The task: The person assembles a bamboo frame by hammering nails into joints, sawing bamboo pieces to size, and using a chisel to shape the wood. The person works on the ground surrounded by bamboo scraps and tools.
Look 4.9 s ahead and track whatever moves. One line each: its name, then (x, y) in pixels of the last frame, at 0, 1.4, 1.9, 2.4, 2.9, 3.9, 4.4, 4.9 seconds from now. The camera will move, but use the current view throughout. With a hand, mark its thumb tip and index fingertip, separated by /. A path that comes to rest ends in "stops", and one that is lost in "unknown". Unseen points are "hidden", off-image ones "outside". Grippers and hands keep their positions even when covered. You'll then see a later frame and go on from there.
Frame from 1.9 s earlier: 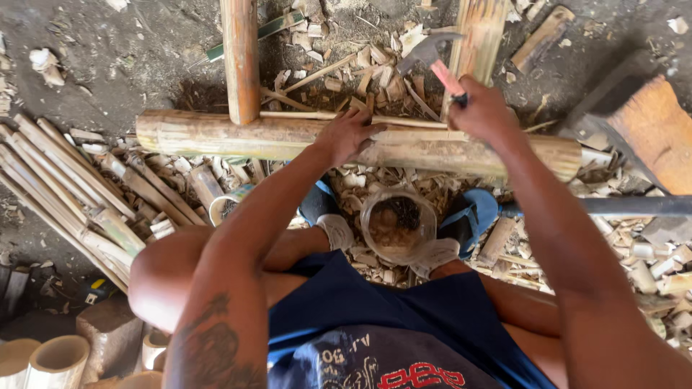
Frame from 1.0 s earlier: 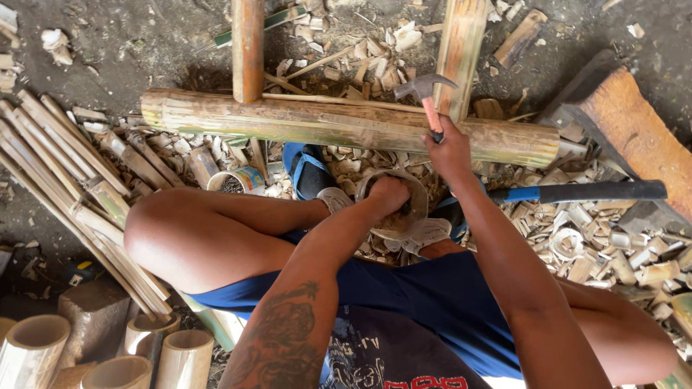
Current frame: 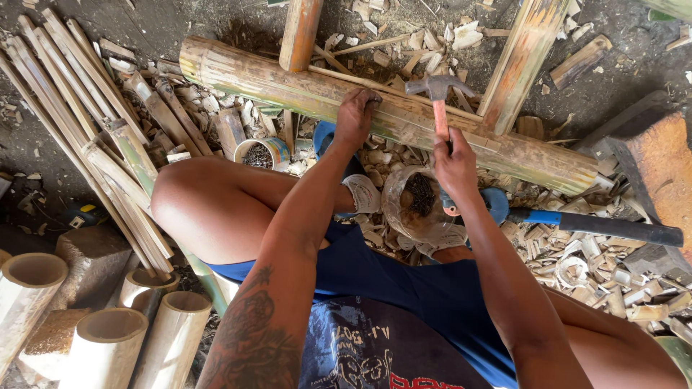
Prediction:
claw hammer with orange and black handle: (440, 115) (416, 112) (458, 105) (454, 104) (453, 108) stops
short thin bamboo strip: (416, 121) (425, 124) (396, 110) (417, 115) stops
left hand: (373, 104)/(377, 99) (371, 110)/(379, 104) (369, 103)/(369, 94) (417, 195)/(416, 194) (414, 196)/(413, 194) (418, 201)/(426, 192) (410, 102)/(417, 90) (409, 109)/(412, 104)
right hand: (435, 138)/(436, 139) (411, 147)/(423, 112) (450, 131)/(459, 133) (448, 131)/(459, 128) (447, 134)/(457, 134) stops

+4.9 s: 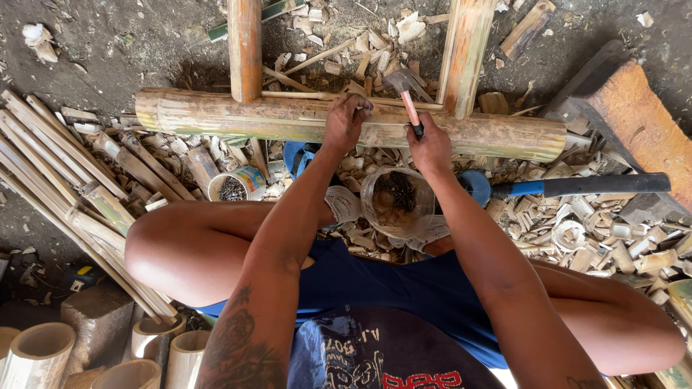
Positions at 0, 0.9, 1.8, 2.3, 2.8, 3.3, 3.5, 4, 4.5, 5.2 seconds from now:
claw hammer with orange and black handle: (409, 105) (394, 118) (438, 107) (386, 99) (392, 97) (390, 95) (382, 99) (411, 109) (401, 132) (398, 123)
short thin bamboo strip: (368, 117) (356, 117) (336, 115) (328, 111) (328, 111) (328, 111) (328, 111) (319, 113) (319, 113) (315, 119)
left hand: (365, 112)/(366, 107) (367, 115)/(366, 109) (360, 124)/(362, 114) (347, 134)/(351, 118) (404, 193)/(404, 190) (398, 169)/(402, 167) (357, 116)/(362, 107) (368, 115)/(370, 111) stops
right hand: (407, 128)/(417, 126) (411, 159)/(406, 119) (429, 132)/(438, 117) (383, 121)/(386, 111) (388, 123)/(393, 117) (384, 123)/(388, 108) (386, 126)/(389, 112) (412, 136)/(417, 112) (413, 167)/(407, 132) (408, 162)/(405, 122)

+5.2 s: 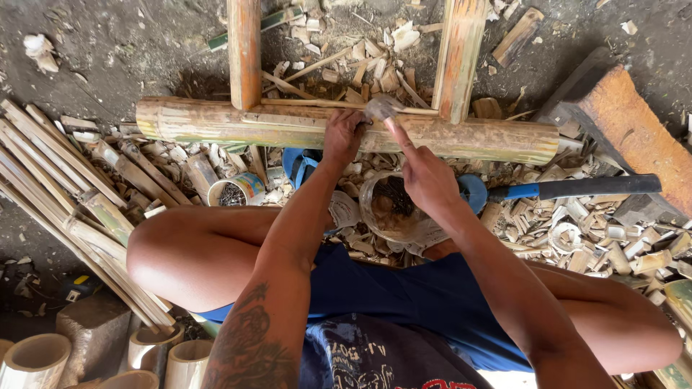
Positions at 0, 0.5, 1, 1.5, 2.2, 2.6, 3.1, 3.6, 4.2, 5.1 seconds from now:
claw hammer with orange and black handle: (395, 128) (414, 116) (361, 88) (333, 45) outside outside outside (285, 106) (290, 108) (293, 106)
short thin bamboo strip: (314, 123) (301, 123) (257, 11) outside outside outside outside outside (226, 5) (230, 3)
left hand: (364, 126)/(367, 120) (330, 126)/(333, 114) outside (270, 21)/outside (276, 24)/outside (270, 27)/outside (276, 58)/(219, 13) stops
right hand: (405, 166)/(401, 126) (416, 147)/(421, 120) (363, 112)/(364, 89) (337, 66)/(339, 36) outside (302, 1)/outside (291, 26)/outside (303, 131)/(282, 94) (308, 134)/(286, 97) (304, 128)/(297, 96)

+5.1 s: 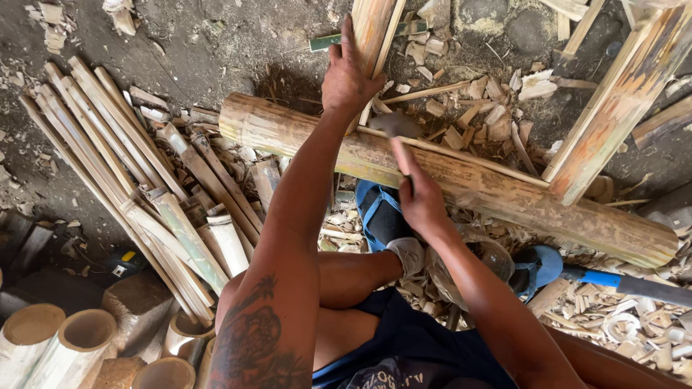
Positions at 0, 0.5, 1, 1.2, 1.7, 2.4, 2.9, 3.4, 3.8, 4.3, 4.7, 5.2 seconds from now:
claw hammer with orange and black handle: (400, 151) (412, 144) (446, 158) (429, 150) (402, 139) (433, 155) (431, 91) outside (507, 49) (443, 21) (483, 12) (439, 11)
short thin bamboo strip: (386, 45) (386, 50) (386, 47) (387, 48) (387, 39) (387, 34) (390, 29) (386, 31) (389, 26) (388, 25) stops
left hand: (382, 77)/(338, 19) (381, 74)/(341, 17) (380, 74)/(340, 15) (382, 77)/(339, 19) (380, 75)/(337, 18) (378, 71)/(338, 11) (388, 59)/outside (402, 8)/outside (403, 4)/outside stops
right hand: (404, 177)/(409, 143) (406, 162)/(411, 138) (446, 152)/(452, 144) (414, 154)/(414, 135) (400, 160)/(399, 137) (436, 150)/(448, 147) (424, 124)/(443, 85) (425, 30)/outside (489, 51)/(489, 44) (443, 46)/(448, 30) (466, 27)/(457, 28) (447, 32)/(440, 25)

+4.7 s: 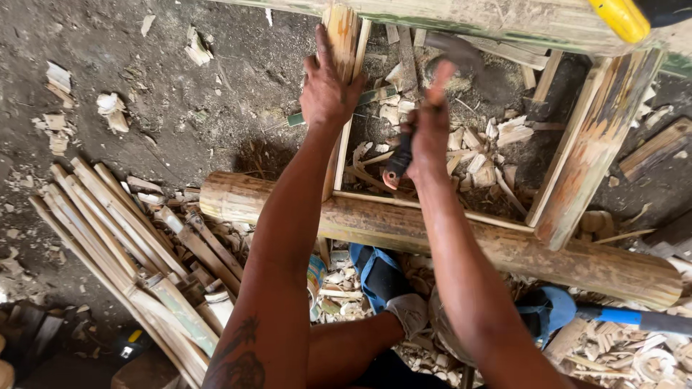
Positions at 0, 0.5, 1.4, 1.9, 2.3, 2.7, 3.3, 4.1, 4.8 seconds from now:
claw hammer with orange and black handle: (438, 84) (399, 84) (390, 166) (429, 157) (419, 173) (420, 173) hidden hidden (423, 227)
short thin bamboo strip: (351, 103) (351, 99) (349, 108) (343, 112) (347, 111) (341, 112) (341, 118) stops
left hand: (365, 77)/(312, 25) (364, 77)/(310, 26) (359, 80)/(309, 30) (355, 77)/(308, 34) (358, 77)/(314, 38) (348, 80)/(306, 38) (179, 258)/(182, 249) (193, 335)/(179, 335) (179, 347)/(177, 349)
right hand: (424, 99)/(417, 99) (409, 102)/(402, 95) (398, 173)/(387, 173) (406, 161)/(392, 169) (382, 171)/(376, 173) (416, 185)/(418, 181) (211, 333)/(194, 319) outside outside

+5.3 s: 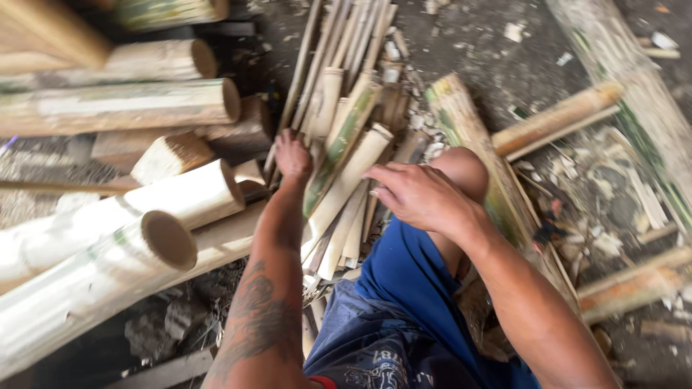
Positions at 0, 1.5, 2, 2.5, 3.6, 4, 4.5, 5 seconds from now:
long thin bamboo strip: (299, 70) (443, 47) (644, 220) (657, 258) (676, 225) (678, 226) (658, 224) outside
left hand: (303, 146)/(300, 138) (373, 100)/(374, 81) (578, 127)/(614, 125) (630, 215)/(649, 231) (675, 238)/outside (674, 237)/outside (661, 233)/(655, 225) (676, 165)/(667, 157)
right hand: (375, 191)/(365, 174) (453, 183)/(446, 162) (649, 258)/(669, 256) (669, 292)/(674, 294) outside outside outside outside

